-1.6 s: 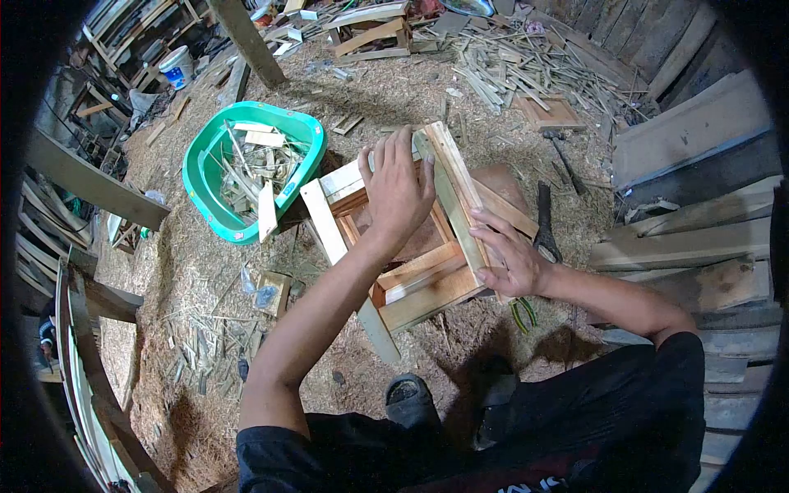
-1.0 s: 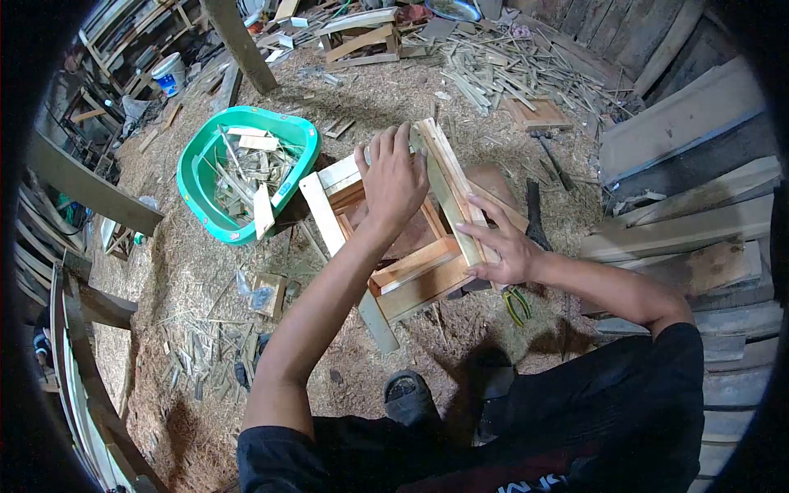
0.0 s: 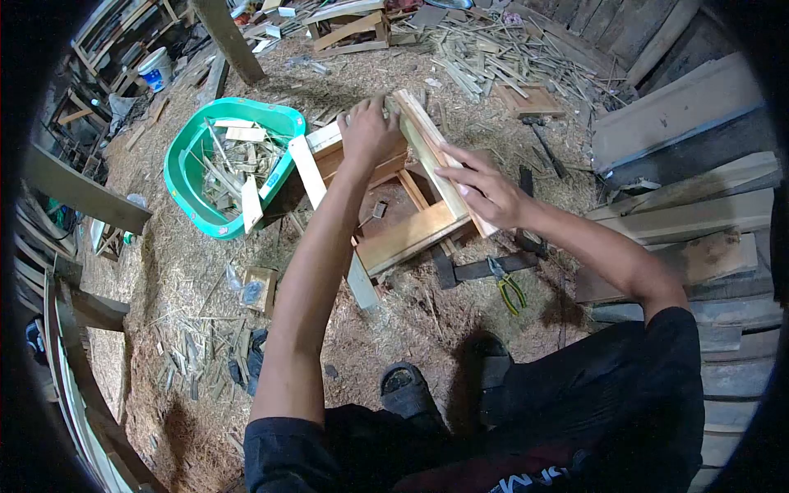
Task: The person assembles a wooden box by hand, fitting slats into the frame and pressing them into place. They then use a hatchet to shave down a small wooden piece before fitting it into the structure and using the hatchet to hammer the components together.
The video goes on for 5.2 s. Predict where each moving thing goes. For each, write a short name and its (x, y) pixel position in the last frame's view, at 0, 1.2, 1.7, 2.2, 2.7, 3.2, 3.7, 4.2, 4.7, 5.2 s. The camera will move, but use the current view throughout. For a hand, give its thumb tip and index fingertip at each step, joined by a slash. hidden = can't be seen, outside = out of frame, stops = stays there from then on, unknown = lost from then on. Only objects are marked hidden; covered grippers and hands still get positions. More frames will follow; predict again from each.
thin pale wooden slat: (427, 158) (419, 144) stops
left hand: (396, 112)/(379, 95) (392, 107)/(379, 93) (393, 106)/(381, 91) (391, 109)/(378, 95) (390, 109)/(379, 94) (384, 135)/(385, 109) (402, 173)/(410, 140) (450, 185)/(448, 169) (475, 272)/(477, 267) (444, 307)/(442, 305)
right hand: (463, 193)/(442, 171) (450, 188)/(430, 176) (449, 196)/(427, 171) (448, 199)/(424, 170) (448, 200)/(426, 170) (448, 197)/(423, 168) (453, 167)/(434, 147) (484, 183)/(475, 169) (505, 255)/(502, 246) (471, 305)/(470, 297)

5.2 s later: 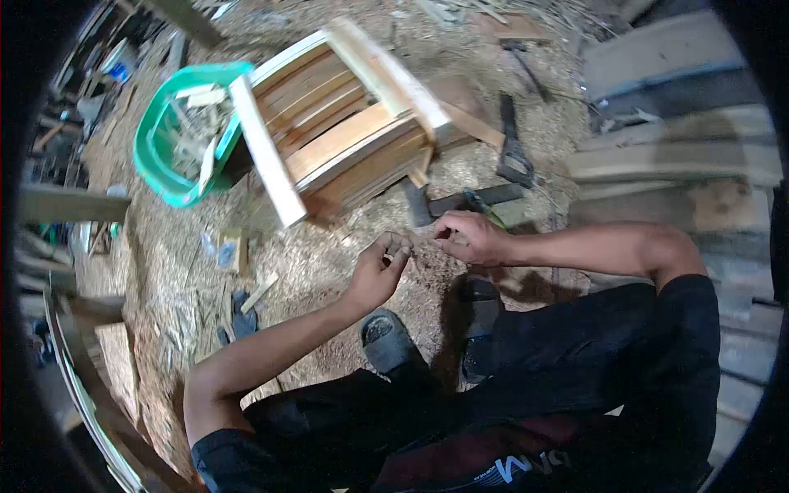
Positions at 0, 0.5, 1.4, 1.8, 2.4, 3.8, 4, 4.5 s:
thin pale wooden slat: (367, 71) (367, 71) (367, 71) (367, 71) (367, 71) (360, 62) (354, 57) (366, 44)
left hand: (408, 248)/(407, 246) (258, 275)/(259, 271) (227, 265)/(225, 255) (219, 266)/(217, 260) (179, 249)/(181, 239) (324, 126)/(320, 123) (331, 127)/(319, 123) (319, 148)/(309, 142)
right hand: (439, 244)/(439, 235) (284, 294)/(286, 287) (228, 247)/(228, 244) (221, 248)/(223, 243) (176, 237)/(176, 229) (378, 100)/(382, 83) (369, 94)/(380, 74) (373, 52)/(386, 48)

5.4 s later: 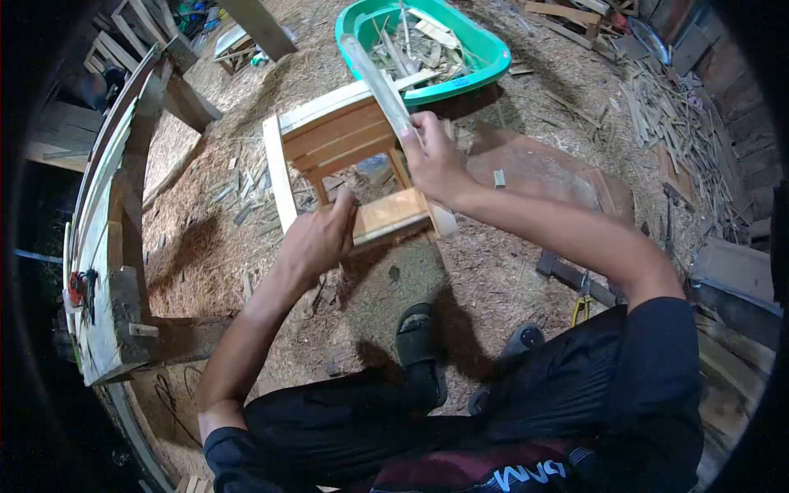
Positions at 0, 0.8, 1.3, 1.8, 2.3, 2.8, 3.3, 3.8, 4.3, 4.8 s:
wooden box frame: (351, 166) (383, 76) (421, 11) (414, 31) (401, 30) stops
thin pale wooden slat: (382, 96) (518, 11) outside outside (538, 74) (553, 165) (554, 164) (551, 166) (555, 177) (555, 177)
hatchet with dark handle: (571, 275) (571, 275) (571, 275) (571, 275) (571, 275) (571, 275) (571, 275) (571, 275) (573, 276) (560, 259)
left hand: (351, 219)/(342, 208) (361, 126)/(355, 105) (424, 37)/(417, 27) (433, 43)/(427, 42) (458, 64)/(456, 61) (537, 171)/(533, 166) (488, 170)/(487, 177) (512, 177)/(509, 176) (576, 246)/(574, 241) (555, 226)/(554, 220)
right hand: (405, 132)/(409, 126) outside outside (502, 21)/(504, 19) (545, 110)/(545, 106) (557, 198)/(562, 188) (518, 186)/(516, 183) (548, 203)/(547, 192) (590, 282)/(594, 282) (564, 285)/(567, 264)

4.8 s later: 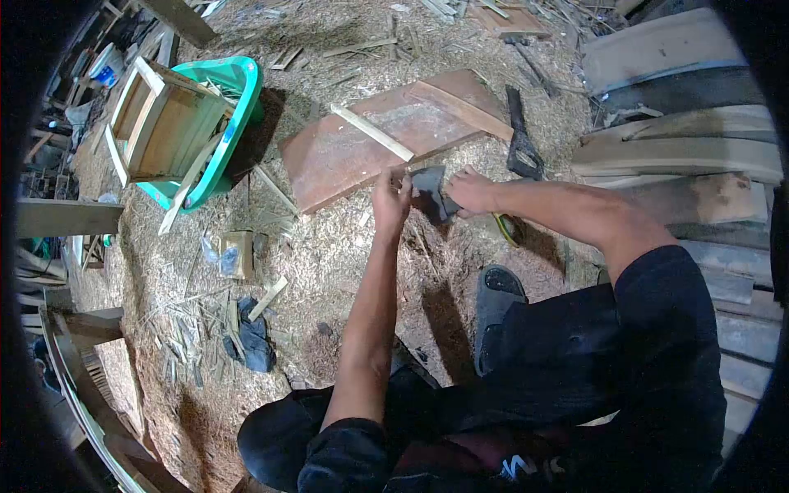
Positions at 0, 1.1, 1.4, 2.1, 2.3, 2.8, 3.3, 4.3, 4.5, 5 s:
thin pale wooden slat: (372, 132) (330, 166) stops
hatchet with dark handle: (444, 195) (441, 137) (435, 147) stops
left hand: (408, 179)/(403, 173) (364, 148)/(362, 141) (369, 145)/(365, 139) (372, 145)/(367, 141) (372, 148)/(370, 143) stops
right hand: (467, 214)/(455, 193) (414, 138)/(424, 117) (413, 142)/(430, 124) (414, 141)/(430, 122) (415, 143)/(430, 125) stops

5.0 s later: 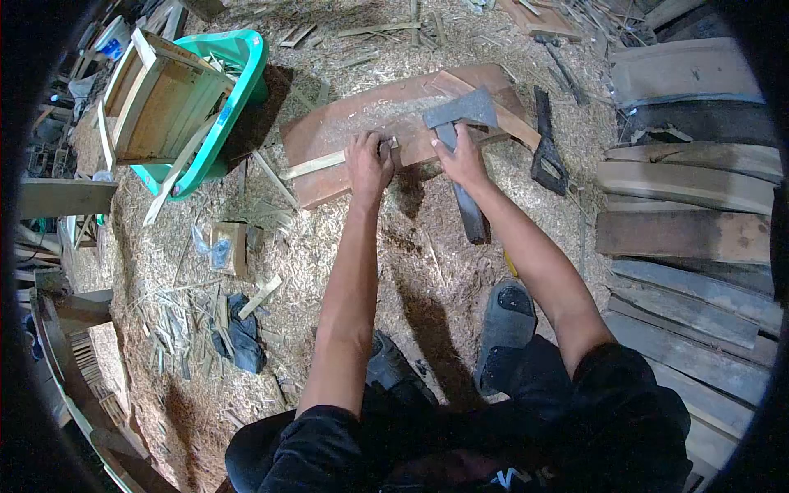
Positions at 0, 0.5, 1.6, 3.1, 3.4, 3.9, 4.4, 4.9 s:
hatchet with dark handle: (456, 148) (452, 138) (450, 142) (421, 128) (420, 129) (418, 128) (412, 131) (429, 133)
right hand: (434, 142)/(451, 125) (431, 145)/(444, 125) (430, 142)/(444, 121) (419, 146)/(421, 128) (416, 148)/(419, 128) (416, 146)/(419, 127) (416, 152)/(415, 130) (416, 142)/(422, 124)

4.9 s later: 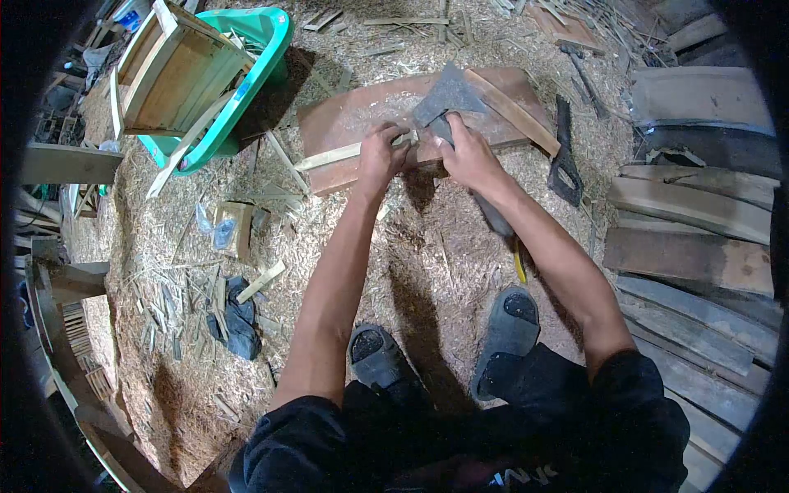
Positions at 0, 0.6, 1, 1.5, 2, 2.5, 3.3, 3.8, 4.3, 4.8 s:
hatchet with dark handle: (454, 129) (437, 122) (437, 121) (431, 128) (433, 124) (437, 127) (437, 122) (429, 128) (435, 123) (435, 124)
right hand: (439, 137)/(446, 120) (442, 140)/(441, 124) (441, 137)/(439, 124) (439, 148)/(438, 132) (440, 145)/(435, 129) (444, 149)/(443, 137) (442, 143)/(440, 128) (440, 150)/(438, 139) (438, 142)/(435, 130) (442, 146)/(439, 125)

